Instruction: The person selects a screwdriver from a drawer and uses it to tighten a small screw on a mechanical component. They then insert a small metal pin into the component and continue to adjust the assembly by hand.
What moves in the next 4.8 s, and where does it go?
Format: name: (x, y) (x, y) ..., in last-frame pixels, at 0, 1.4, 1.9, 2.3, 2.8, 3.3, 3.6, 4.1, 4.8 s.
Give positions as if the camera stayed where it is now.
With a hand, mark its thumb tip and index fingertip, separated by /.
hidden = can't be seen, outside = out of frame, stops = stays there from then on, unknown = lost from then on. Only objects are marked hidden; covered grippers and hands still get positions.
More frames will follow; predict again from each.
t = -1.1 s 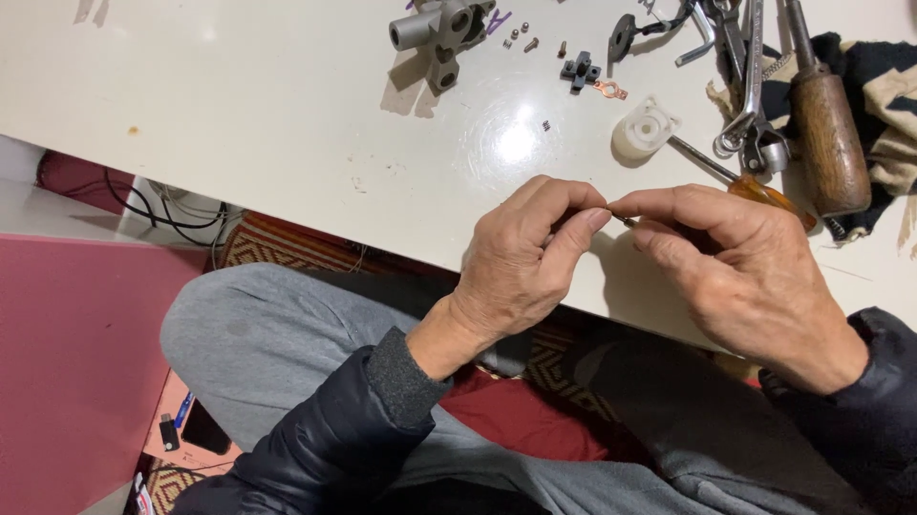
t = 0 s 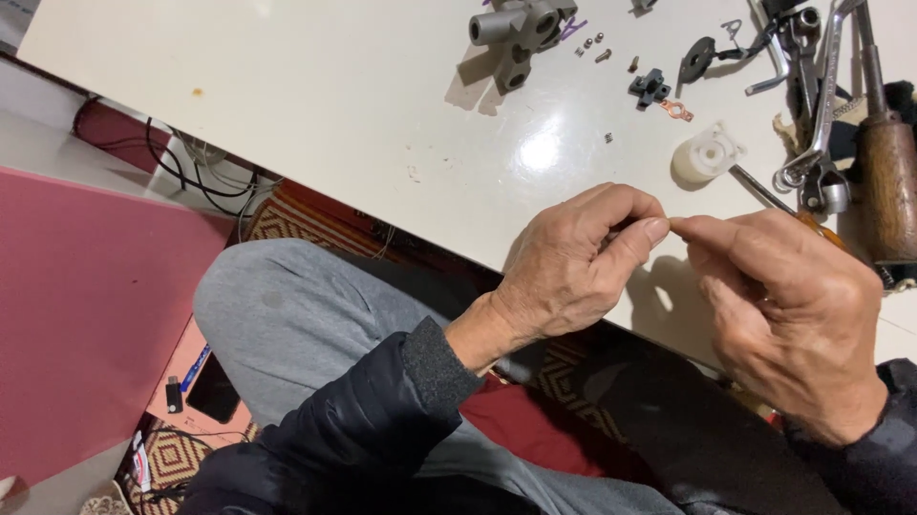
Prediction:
gray cast metal housing: (519, 31) (519, 31) (519, 31) (519, 31) (519, 31) (519, 31) (519, 31) (564, 14) (620, 72)
small translucent yellow screwdriver: hidden (697, 243) (682, 217) (702, 215) (771, 251) stops
tiny metal pin: hidden (666, 218) (668, 212) (672, 207) (677, 219) (694, 238) (705, 250) (724, 271) (733, 257)
left hand: (654, 230)/(652, 233) (647, 222)/(656, 215) (650, 216)/(654, 218) (655, 219)/(660, 213) (661, 224)/(662, 226) (609, 169)/(588, 128) (548, 91)/(513, 10) (558, 74)/outside (572, 78)/(583, 70)
right hand: (702, 259)/(680, 227) (704, 262)/(676, 220) (705, 238)/(685, 217) (703, 238)/(703, 205) (687, 243)/(682, 215) (817, 237)/(811, 223) (794, 289)/(793, 267) (746, 295)/(737, 278) (756, 281)/(743, 255)

